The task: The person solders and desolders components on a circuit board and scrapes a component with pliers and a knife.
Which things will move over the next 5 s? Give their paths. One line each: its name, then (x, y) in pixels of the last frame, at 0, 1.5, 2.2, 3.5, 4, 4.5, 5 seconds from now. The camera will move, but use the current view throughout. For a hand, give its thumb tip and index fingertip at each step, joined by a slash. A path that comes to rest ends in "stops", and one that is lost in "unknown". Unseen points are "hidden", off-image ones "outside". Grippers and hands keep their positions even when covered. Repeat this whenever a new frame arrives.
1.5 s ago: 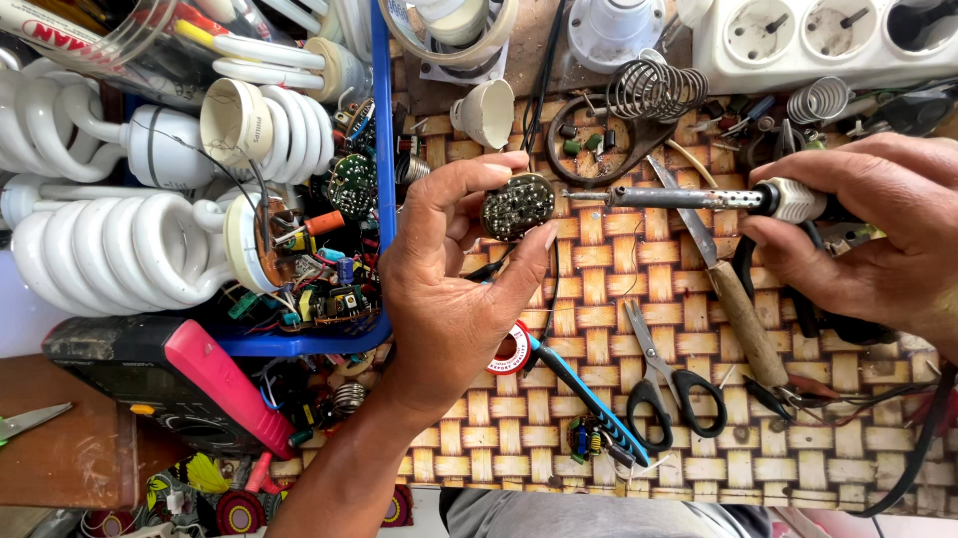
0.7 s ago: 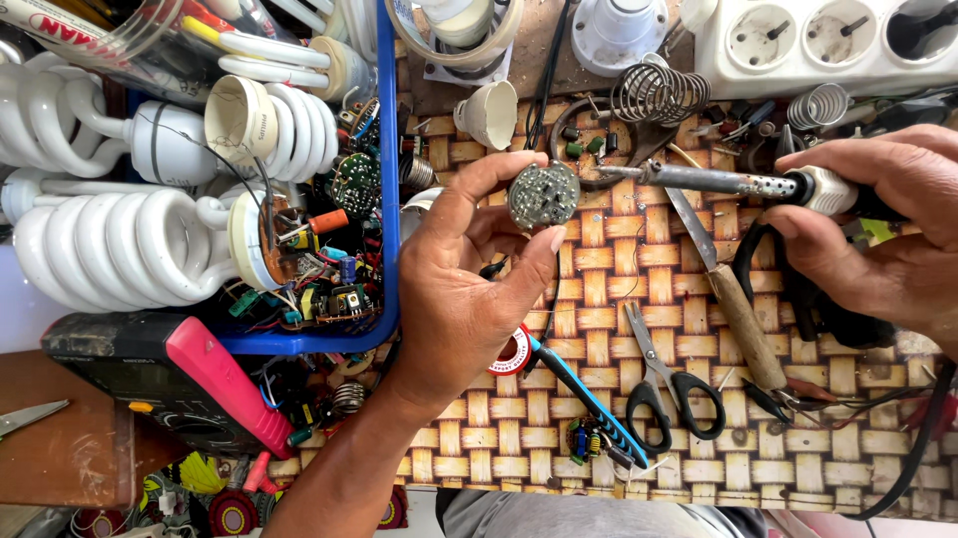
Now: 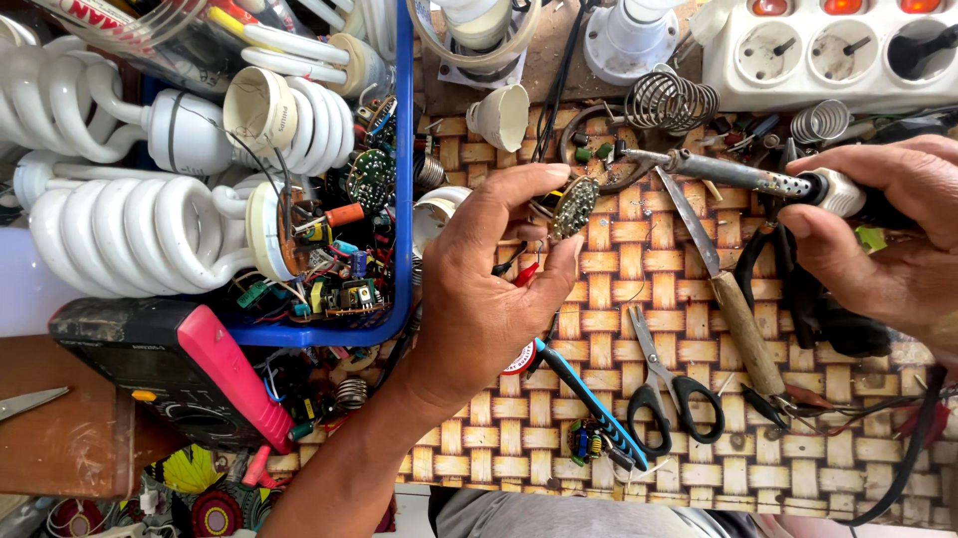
small round circuit board: (572, 208) (567, 213) (549, 216) (585, 218) (592, 226) (591, 224) (573, 217)
left hand: (572, 239)/(561, 179) (556, 238)/(564, 187) (585, 251)/(562, 186) (592, 264)/(585, 177) (596, 263)/(594, 199) (601, 257)/(587, 193) (593, 243)/(578, 194)

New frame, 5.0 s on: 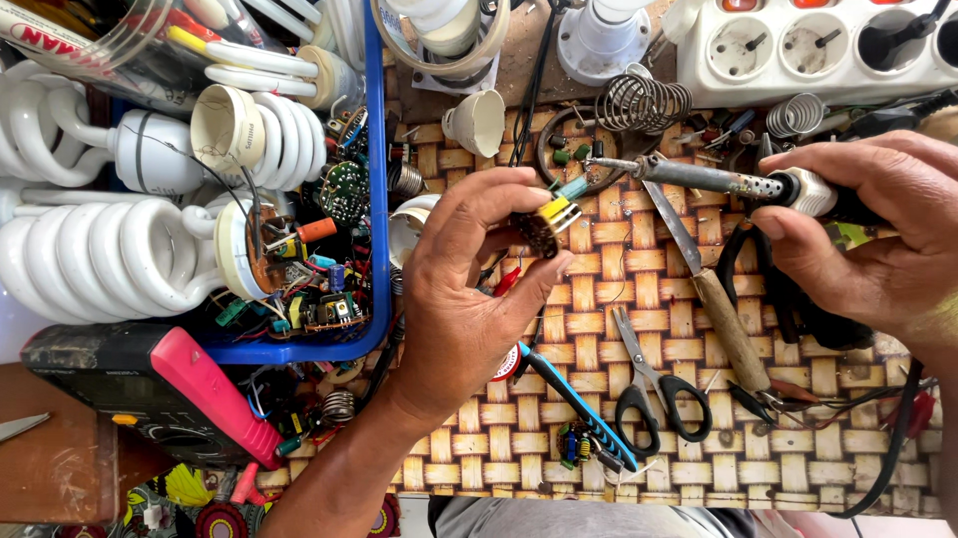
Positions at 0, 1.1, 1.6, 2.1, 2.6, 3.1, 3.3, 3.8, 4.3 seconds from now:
small round circuit board: (542, 226) (540, 222) (524, 236) stops
soldering iron: (775, 188) (780, 189) (763, 193) (733, 213) stops
left hand: (564, 251)/(545, 203) (555, 257)/(524, 213) (563, 250)/(527, 198) (559, 240)/(519, 189) (561, 242)/(518, 191) stops
right hand: (757, 212)/(774, 160) (766, 214)/(777, 163) (751, 221)/(764, 169) (727, 238)/(740, 186) (716, 240)/(728, 188) stops

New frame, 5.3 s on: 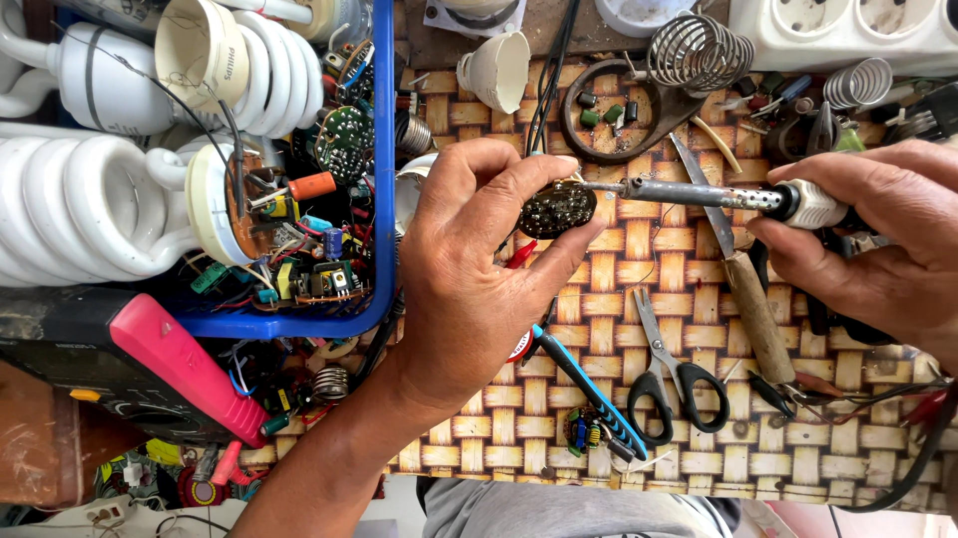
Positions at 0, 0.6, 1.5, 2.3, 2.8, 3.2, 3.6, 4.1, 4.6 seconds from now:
soldering iron: (775, 200) (771, 199) (782, 206) (772, 210) (763, 213) stops
left hand: (596, 214)/(566, 160) (594, 215)/(561, 161) (597, 217)/(547, 167) (598, 218)/(553, 169) (588, 209)/(549, 168) (589, 210)/(552, 165) stops
right hand: (758, 223)/(780, 177) (749, 226)/(777, 175) (773, 236)/(778, 183) (762, 241)/(770, 182) (742, 239)/(760, 187) (744, 241)/(766, 185) stops

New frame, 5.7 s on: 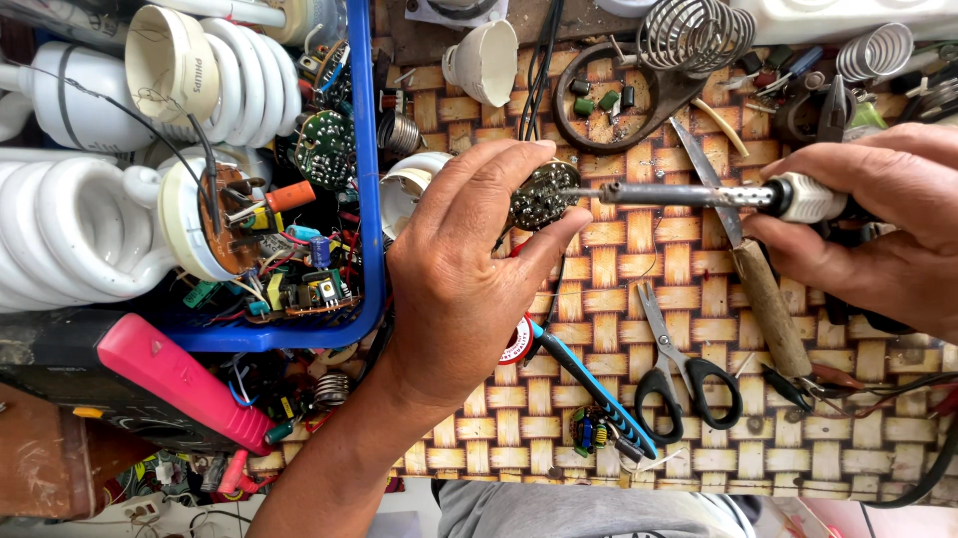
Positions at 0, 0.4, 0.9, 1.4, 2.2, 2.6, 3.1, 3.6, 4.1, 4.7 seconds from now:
small round circuit board: (545, 194) (539, 191) (541, 194) (540, 196) (544, 206) (570, 193) (581, 202) (592, 223) (622, 238) (608, 215)
soldering iron: (766, 197) (782, 181) (782, 186) (785, 188) (729, 178) (718, 184) (788, 173) (784, 194) (748, 200) (740, 192)
left hand: (583, 208)/(541, 151) (579, 203)/(535, 146) (572, 200)/(534, 150) (577, 203)/(537, 148) (615, 242)/(556, 185) (565, 216)/(566, 156) (563, 220)/(591, 158) (562, 219)/(574, 168) (590, 234)/(598, 213) (576, 217)/(588, 186)
right hand: (745, 226)/(773, 172) (764, 214)/(783, 156) (763, 219)/(791, 154) (768, 224)/(799, 159) (667, 240)/(681, 225) (663, 233)/(671, 222) (687, 236)/(706, 235) (683, 254)/(706, 238) (655, 264)/(680, 242) (653, 252)/(675, 240)

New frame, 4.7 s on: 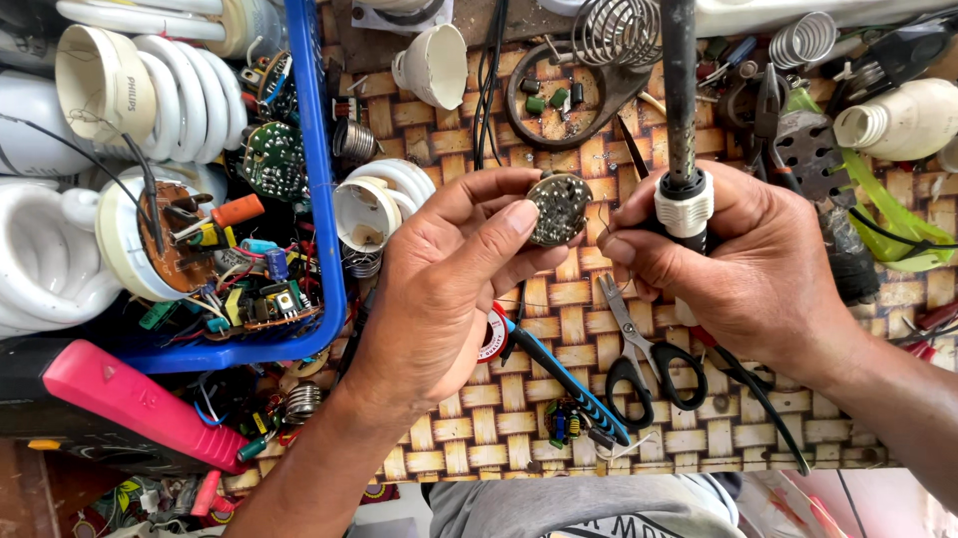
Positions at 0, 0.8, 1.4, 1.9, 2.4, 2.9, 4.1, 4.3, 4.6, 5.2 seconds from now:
small round circuit board: (557, 209) (549, 219) (541, 217) (552, 227) (555, 219) (564, 229) (546, 216) (544, 218) (544, 222) (508, 203)
soldering iron: (683, 179) (676, 190) (677, 205) (669, 216) (671, 217) (666, 216) (652, 215) (649, 216) (646, 216) (678, 208)
thin bare wire: (603, 221) (592, 233) (594, 249) (595, 253) (595, 252) (596, 257) (580, 250) (580, 251) (578, 254) (556, 257)
left hand: (525, 214)/(538, 182) (533, 233)/(533, 193) (537, 242)/(539, 191) (554, 247)/(546, 206) (546, 246)/(550, 197) (568, 255)/(546, 201) (557, 247)/(514, 199) (561, 252)/(517, 196) (563, 249)/(521, 196) (524, 230)/(483, 183)
right hand: (607, 242)/(626, 230) (602, 258)/(620, 233) (603, 272)/(620, 240) (599, 280)/(612, 249) (603, 278)/(616, 247) (598, 280)/(612, 256) (588, 271)/(602, 258) (585, 274)/(600, 258) (584, 277)/(600, 258) (628, 269)/(635, 203)

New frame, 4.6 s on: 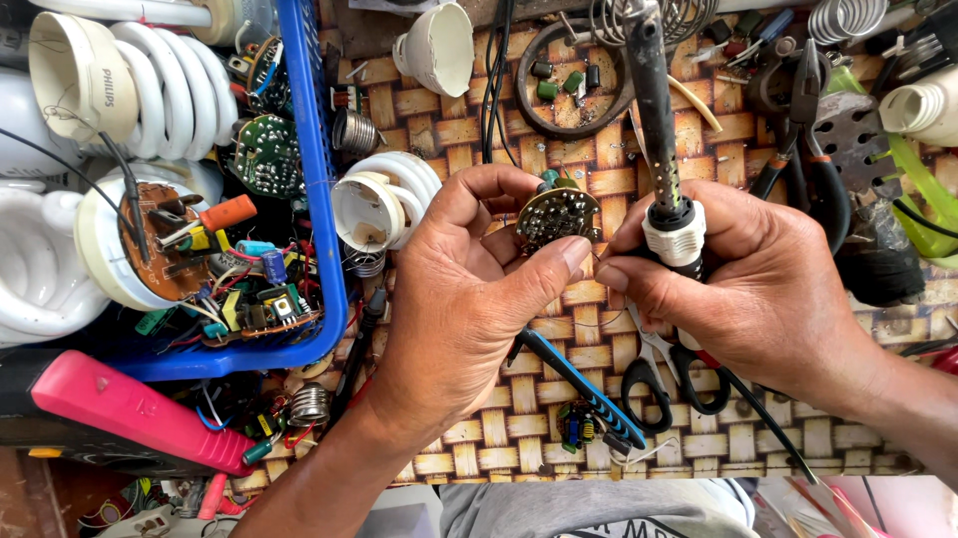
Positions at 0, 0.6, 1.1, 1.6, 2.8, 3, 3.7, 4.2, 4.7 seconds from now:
small round circuit board: (558, 220) (519, 198) (502, 193) (504, 201) (502, 197) (500, 195) (507, 194) stops
soldering iron: (671, 211) (707, 202) (790, 165) (818, 165) (779, 174) (775, 172) (774, 170) (773, 169) (800, 151)
thin bare wire: (597, 257) (587, 259) (567, 250) (569, 253) (573, 255) stops
left hand: (579, 249)/(533, 191) (537, 229)/(492, 177) (521, 222)/(478, 177) (526, 228)/(476, 185) (521, 218)/(479, 182) (520, 220)/(477, 188) (527, 219)/(482, 179) stops
right hand: (601, 277)/(619, 256) (650, 270)/(658, 197) (784, 207)/(788, 115) (817, 191)/(811, 123) (771, 208)/(781, 126) (773, 201)/(788, 119) (773, 201)/(782, 117) (770, 197)/(779, 121) (805, 187)/(793, 118)

